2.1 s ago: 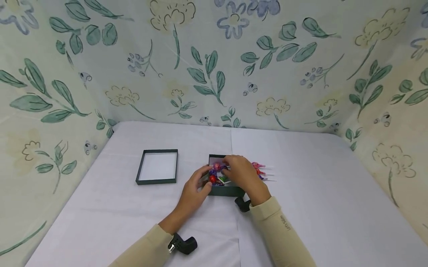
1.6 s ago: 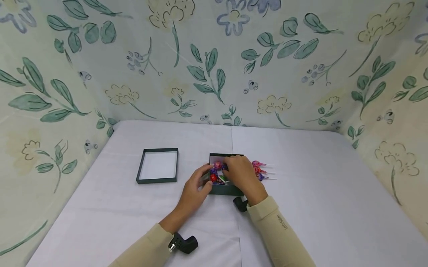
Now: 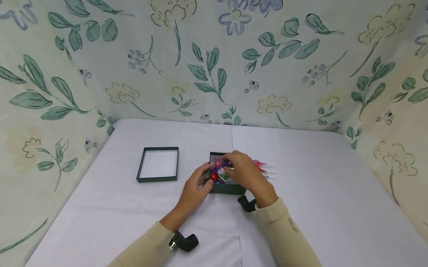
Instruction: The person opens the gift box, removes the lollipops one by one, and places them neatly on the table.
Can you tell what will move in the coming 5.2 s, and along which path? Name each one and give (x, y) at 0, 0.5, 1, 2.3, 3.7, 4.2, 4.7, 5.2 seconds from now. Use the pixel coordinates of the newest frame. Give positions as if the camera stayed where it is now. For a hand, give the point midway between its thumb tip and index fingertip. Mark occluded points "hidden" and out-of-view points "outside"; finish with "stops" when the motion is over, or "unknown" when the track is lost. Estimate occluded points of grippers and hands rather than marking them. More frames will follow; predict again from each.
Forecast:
purple lollipop: (226, 164) (238, 166) (258, 171) (263, 183) (259, 185) stops
right hand: (225, 165) (238, 168) (259, 173) (265, 185) (264, 184) (259, 182) (234, 169) (218, 169)

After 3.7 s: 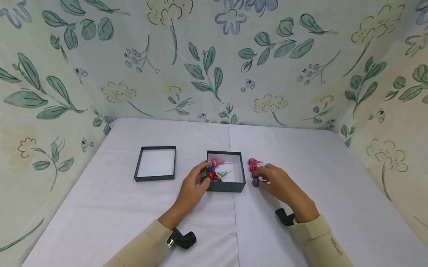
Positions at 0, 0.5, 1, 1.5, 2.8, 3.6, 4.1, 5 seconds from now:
purple and pink lollipop: (211, 168) (211, 168) (211, 168) (211, 168) (214, 165) (216, 160) (230, 161) (257, 180)
right hand: (260, 181) (256, 179) (231, 167) (215, 167) (212, 168) (214, 164) (231, 163) (260, 181)

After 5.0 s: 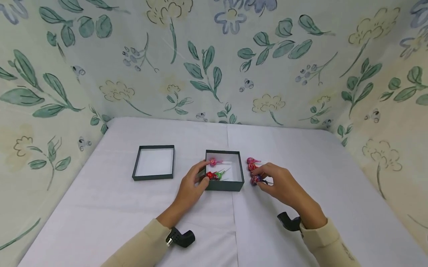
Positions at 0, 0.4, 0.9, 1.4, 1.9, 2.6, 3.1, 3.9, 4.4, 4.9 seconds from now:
purple and pink lollipop: (256, 179) (258, 185) (258, 189) stops
right hand: (259, 180) (260, 187) (260, 192) (259, 193) (260, 192) (252, 183) (232, 169) (220, 175) stops

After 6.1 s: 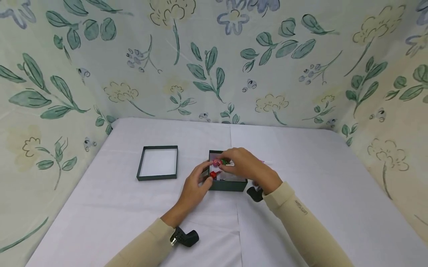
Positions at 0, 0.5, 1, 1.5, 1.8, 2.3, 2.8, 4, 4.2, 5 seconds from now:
green lollipop: (225, 161) (237, 156) (264, 154) (277, 161) (275, 163) (276, 164) hidden (273, 164) stops
right hand: (222, 165) (238, 158) (266, 155) (276, 163) (276, 165) (275, 166) (265, 160) (219, 171) (218, 172) (215, 176)

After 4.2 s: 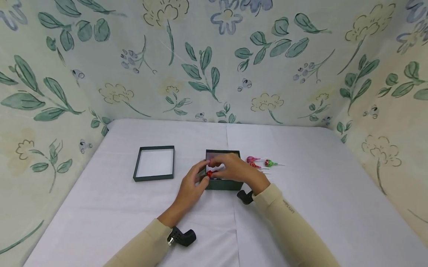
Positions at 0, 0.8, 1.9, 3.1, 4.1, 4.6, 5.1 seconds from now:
red lollipop: (210, 174) (210, 174) (211, 170) (240, 155) (272, 160) (274, 163) (275, 167)
right hand: (214, 172) (211, 176) (212, 172) (241, 157) (273, 161) (275, 166) (275, 169)

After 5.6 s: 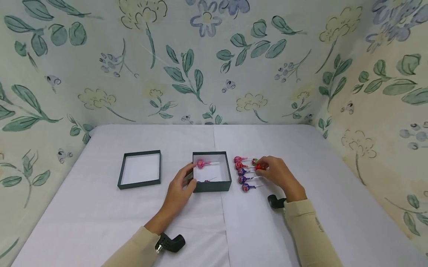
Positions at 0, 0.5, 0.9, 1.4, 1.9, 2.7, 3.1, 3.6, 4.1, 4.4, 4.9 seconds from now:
dark-wrapped lollipop: (206, 182) (206, 182) (206, 182) (206, 182) (206, 182) (206, 182) hidden hidden hidden (202, 178) (200, 175)
right hand: (260, 169) (261, 169) (261, 167) (255, 165) (239, 167) (207, 172) (202, 179) (201, 183) (200, 183) (201, 182) (201, 179)

